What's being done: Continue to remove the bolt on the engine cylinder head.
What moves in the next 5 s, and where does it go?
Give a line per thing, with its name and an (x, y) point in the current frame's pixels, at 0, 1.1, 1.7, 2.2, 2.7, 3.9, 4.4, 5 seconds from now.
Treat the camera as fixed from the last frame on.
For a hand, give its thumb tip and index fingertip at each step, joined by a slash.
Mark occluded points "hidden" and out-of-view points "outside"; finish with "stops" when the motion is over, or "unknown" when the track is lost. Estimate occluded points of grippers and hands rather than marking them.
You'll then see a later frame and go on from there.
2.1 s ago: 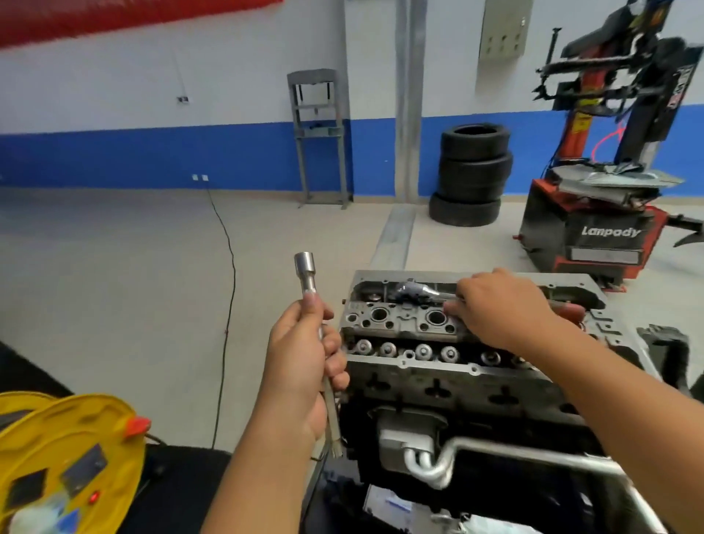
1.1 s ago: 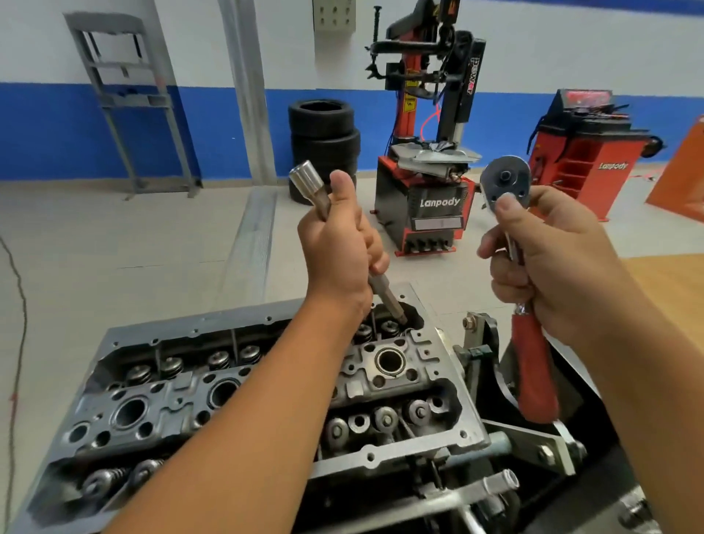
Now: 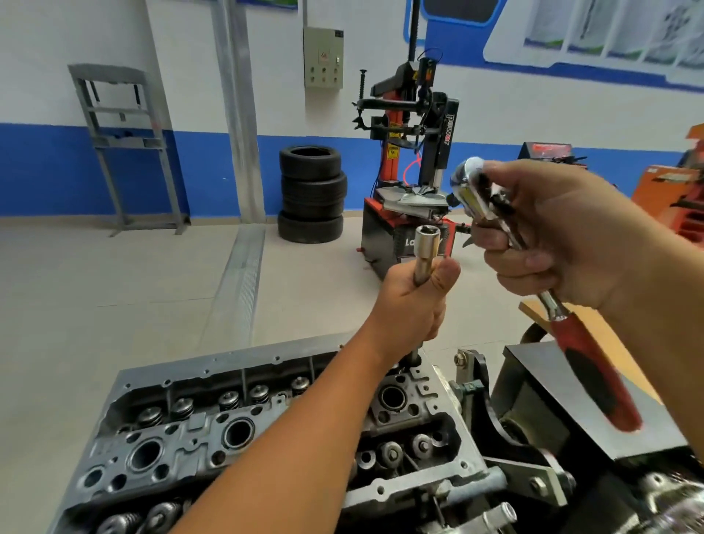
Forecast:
steel socket extension bar with bit: (418, 295) (424, 308) (416, 304) (414, 291) hidden hidden (413, 290) (430, 310)
ratchet wrench with red handle: (547, 297) (606, 283) (531, 327) (528, 272) hidden hidden (508, 201) (581, 277)
left hand: (450, 262)/(431, 301) (466, 272)/(437, 314) (450, 269)/(435, 304) (444, 251)/(429, 290) unknown
right hand: (479, 171)/(480, 207) (434, 211)/(428, 241) (417, 215)/(411, 242) (574, 526)/(505, 268) unknown

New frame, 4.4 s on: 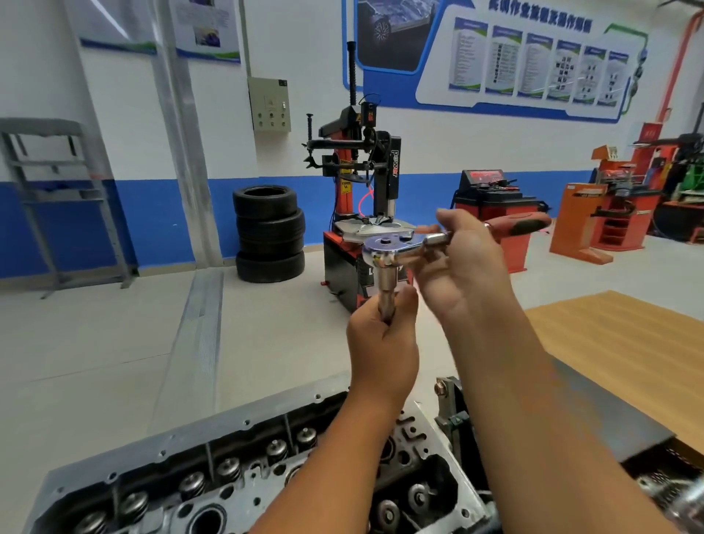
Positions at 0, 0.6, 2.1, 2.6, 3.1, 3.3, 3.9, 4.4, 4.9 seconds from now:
steel socket extension bar with bit: (386, 328) (407, 347) (389, 332) hidden hidden hidden (387, 330) (385, 333) (394, 329)
ratchet wrench with red handle: (468, 233) (558, 301) (386, 465) (339, 510) outside stops
left hand: (405, 288)/(405, 331) (449, 307)/(430, 347) (377, 335)/(399, 332) unknown
right hand: (438, 209)/(439, 221) (406, 247)/(423, 285) (328, 487)/(287, 475) unknown

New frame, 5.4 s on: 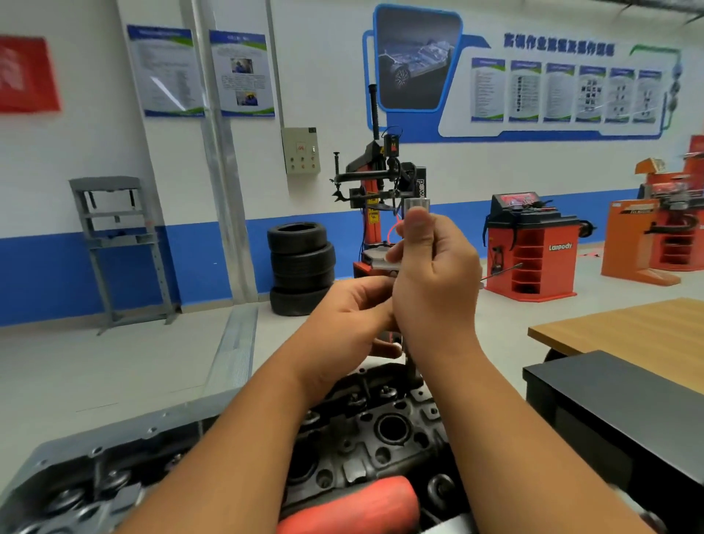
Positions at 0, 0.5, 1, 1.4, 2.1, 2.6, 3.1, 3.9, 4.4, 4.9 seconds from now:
steel socket extension bar with bit: (414, 286) (399, 289) (397, 286) (402, 286) (419, 287) (405, 287) (405, 287) (402, 287) (405, 287) (394, 287)
left hand: (406, 300)/(423, 300) (399, 311)/(426, 275) (397, 322)/(421, 302) (419, 310)/(436, 294) (421, 300)/(441, 297) (409, 317)/(422, 305) (419, 318)/(414, 298) (420, 311)/(424, 288) (419, 309)/(425, 295) (410, 309)/(409, 294)
right hand: (420, 202)/(396, 241) (400, 226)/(402, 254) (389, 243)/(376, 271) (399, 289)/(396, 269) (411, 266)/(411, 276) (378, 256)/(397, 266) (387, 231)/(393, 244) (394, 281)/(399, 277) (388, 269)/(398, 271) (387, 255)/(372, 265)

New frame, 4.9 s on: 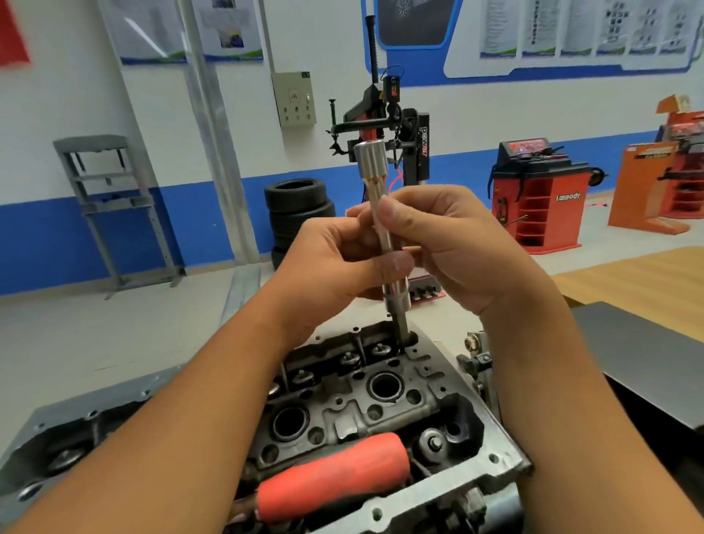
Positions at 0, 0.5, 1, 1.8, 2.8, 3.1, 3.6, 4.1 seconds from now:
steel socket extension bar with bit: (387, 242) (393, 243) (401, 239) (399, 237) (408, 241) (415, 241) (405, 239) (398, 238)
left hand: (404, 265)/(404, 249) (401, 257)/(403, 238) (396, 252)/(409, 229) (417, 251)/(416, 229) (417, 254)/(410, 223) (411, 253)/(423, 231) (403, 236)/(419, 227) (408, 240)/(408, 219)
right hand: (379, 207)/(362, 218) (382, 211)/(376, 216) (394, 194)/(378, 211) (386, 205)/(392, 218) (391, 202)/(419, 185) (419, 201)/(422, 174) (393, 199)/(391, 209) (388, 196)/(396, 202)

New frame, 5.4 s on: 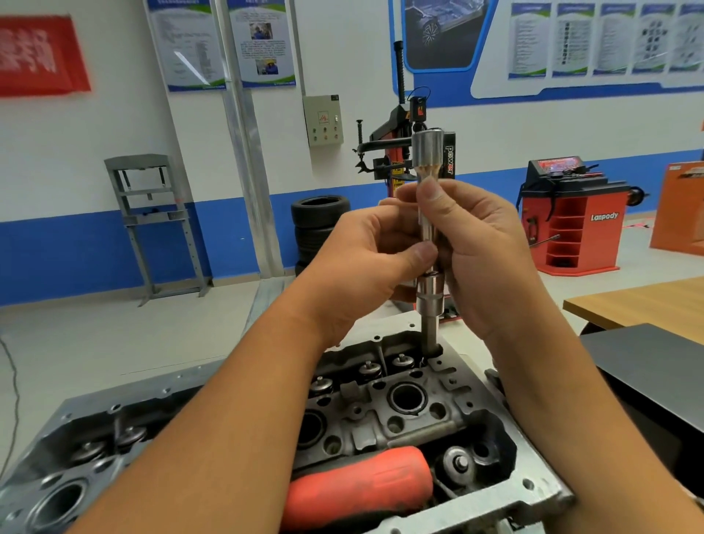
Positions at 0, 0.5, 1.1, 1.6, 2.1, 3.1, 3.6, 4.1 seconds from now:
left hand: (427, 254)/(438, 240) (426, 261)/(444, 247) (433, 262)/(433, 250) (430, 267)/(446, 264) (419, 255)/(436, 249) (419, 255)/(439, 246) (432, 261)/(441, 255) (429, 260)/(443, 260)
right hand: (427, 187)/(404, 200) (423, 194)/(402, 213) (427, 187)/(395, 219) (411, 201)/(400, 215) (419, 196)/(397, 219) (434, 181)/(399, 214) (427, 185)/(405, 216) (401, 220)/(414, 216)

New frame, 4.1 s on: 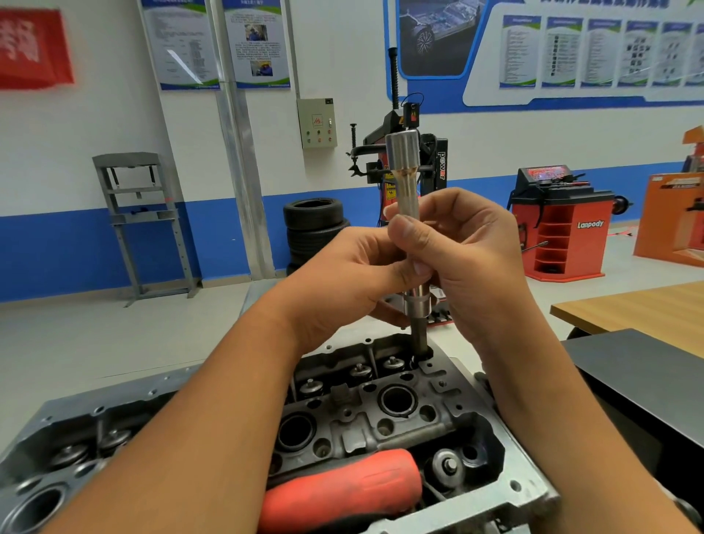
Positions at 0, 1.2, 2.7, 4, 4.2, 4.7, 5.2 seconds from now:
steel socket extension bar with bit: (411, 242) (405, 243) (409, 240) (407, 240) (414, 239) (426, 237) (419, 239)
left hand: (420, 263)/(435, 263) (422, 267)/(416, 253) (421, 266)/(429, 265) (424, 263)/(415, 257) (419, 255)/(432, 261) (418, 253)/(426, 252) (418, 257)/(420, 257)
right hand: (394, 222)/(407, 219) (395, 220)/(398, 225) (394, 222)/(402, 224) (404, 209)/(402, 220) (402, 211)/(402, 223) (407, 209)/(405, 226) (400, 212)/(403, 225)

